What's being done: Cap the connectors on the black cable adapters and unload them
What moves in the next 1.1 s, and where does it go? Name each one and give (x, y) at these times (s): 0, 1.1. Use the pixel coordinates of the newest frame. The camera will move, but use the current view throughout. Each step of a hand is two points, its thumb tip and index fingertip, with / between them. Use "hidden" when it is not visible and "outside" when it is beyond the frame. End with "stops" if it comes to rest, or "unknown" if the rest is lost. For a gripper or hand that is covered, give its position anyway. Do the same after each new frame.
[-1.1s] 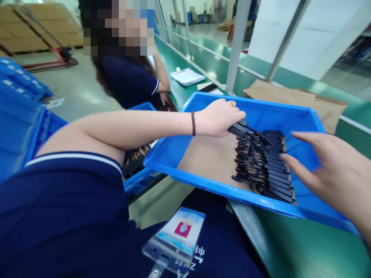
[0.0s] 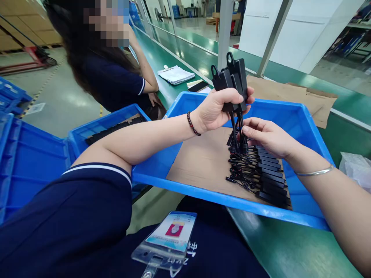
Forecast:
left hand: (239, 100)/(251, 93) (239, 103)/(243, 96)
right hand: (242, 130)/(237, 130) (243, 152)/(243, 109)

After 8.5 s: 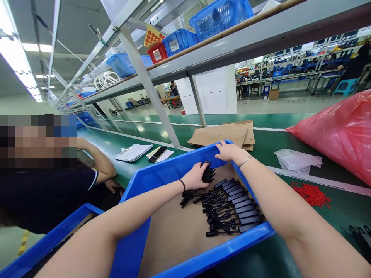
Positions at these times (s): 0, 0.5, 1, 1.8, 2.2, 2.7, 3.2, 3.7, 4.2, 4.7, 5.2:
bunch of black cable adapters: (203, 178) (180, 160) (177, 169) (174, 169) (163, 157) (158, 158) (160, 156) (163, 156) (160, 155) stops
left hand: (209, 185)/(209, 164) (171, 148)/(181, 144) (169, 158)/(188, 153) (168, 153)/(182, 151) (138, 144)/(167, 141) (130, 144)/(162, 139) (137, 144)/(163, 140) (148, 145)/(164, 142) (143, 143)/(162, 140) stops
right hand: (215, 156)/(217, 146) (180, 177)/(175, 132) (173, 184)/(166, 148) (175, 168)/(171, 141) (180, 159)/(183, 158) (180, 178)/(182, 176) (183, 174)/(184, 165) (177, 181)/(178, 178) (175, 181)/(176, 183) (174, 182)/(179, 183) (178, 184)/(179, 187)

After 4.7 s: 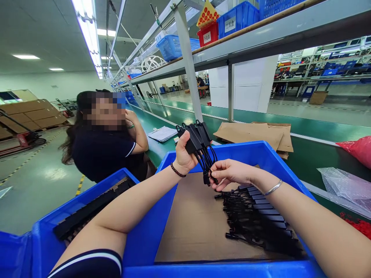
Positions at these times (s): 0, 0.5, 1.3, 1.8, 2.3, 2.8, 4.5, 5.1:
bunch of black cable adapters: (199, 144) (200, 145) (199, 144) (198, 144) (198, 146) (211, 171) (217, 159) (214, 156)
left hand: (186, 130)/(201, 129) (187, 131)/(201, 130) (188, 132)/(199, 130) (185, 130)/(198, 129) (180, 128)/(202, 128) (212, 149)/(224, 152) (211, 154)/(227, 146) (206, 154)/(224, 133)
right hand: (209, 176)/(212, 177) (213, 179)/(211, 182) (214, 178)/(211, 178) (214, 189)/(223, 190) (212, 160)/(217, 147) (209, 181)/(206, 144) (204, 175)/(216, 137) (209, 165)/(211, 133)

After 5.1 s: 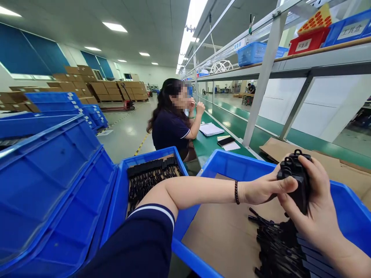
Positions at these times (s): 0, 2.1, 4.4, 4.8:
bunch of black cable adapters: (294, 184) outside hidden hidden
bunch of black cable adapters: hidden (312, 261) (301, 202) (309, 196)
left hand: (296, 180)/(310, 161) (273, 236)/(287, 220) (319, 222)/(316, 184) (325, 190)/(330, 156)
right hand: (280, 189)/(300, 157) outside unknown

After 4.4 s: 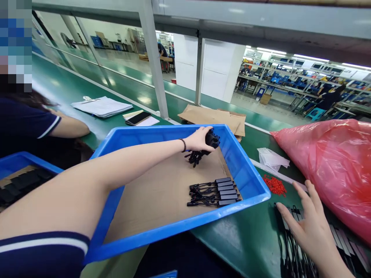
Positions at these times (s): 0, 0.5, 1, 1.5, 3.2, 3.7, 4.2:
bunch of black cable adapters: (206, 144) (181, 132) (174, 142) (160, 122) (164, 125) (164, 128) (166, 124)
left hand: (215, 151)/(213, 128) (184, 122)/(196, 98) (181, 134)/(193, 128) (157, 117)/(171, 99) (152, 121)/(176, 112) (157, 125)/(180, 114) (155, 121)/(171, 106)

